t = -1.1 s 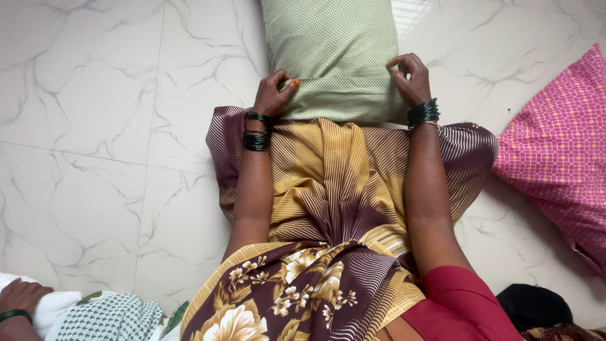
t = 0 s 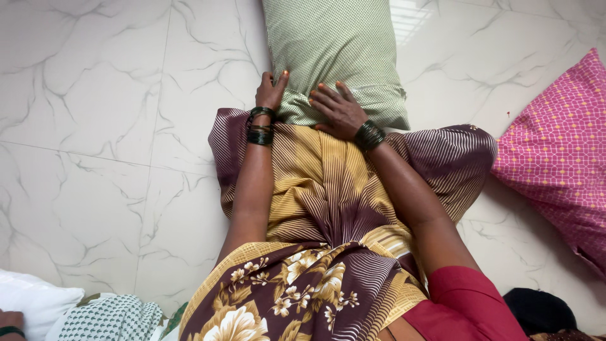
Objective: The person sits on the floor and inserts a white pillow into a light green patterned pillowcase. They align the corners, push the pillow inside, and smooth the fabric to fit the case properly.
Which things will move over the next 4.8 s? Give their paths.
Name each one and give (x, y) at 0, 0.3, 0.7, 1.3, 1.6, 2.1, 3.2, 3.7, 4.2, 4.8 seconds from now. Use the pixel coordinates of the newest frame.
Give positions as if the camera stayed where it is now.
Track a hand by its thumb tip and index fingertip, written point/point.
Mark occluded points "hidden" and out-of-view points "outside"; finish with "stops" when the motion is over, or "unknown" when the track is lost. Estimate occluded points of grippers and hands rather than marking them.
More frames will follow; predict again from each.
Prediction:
pillow in light green patterned pillowcase: (332, 51) (346, 43) (344, 37) (339, 56) (334, 58) (333, 58) (337, 52) (339, 44) (341, 44) (348, 47)
left hand: (286, 75)/(273, 76) (306, 91)/(302, 93) (317, 105)/(316, 103) (309, 87)/(307, 81) (336, 71)/(332, 47) (336, 57)/(326, 31) (222, 73)/(224, 76) (237, 72)/(236, 77) (235, 72)/(233, 83) (315, 68)/(304, 40)
right hand: (316, 124)/(312, 98) (353, 95)/(350, 83) (357, 89)/(367, 71) (348, 126)/(351, 126) (346, 132)/(350, 132) (361, 133)/(363, 136) (350, 115)/(356, 112) (371, 79)/(376, 78) (344, 99)/(339, 94) (339, 130)/(339, 127)

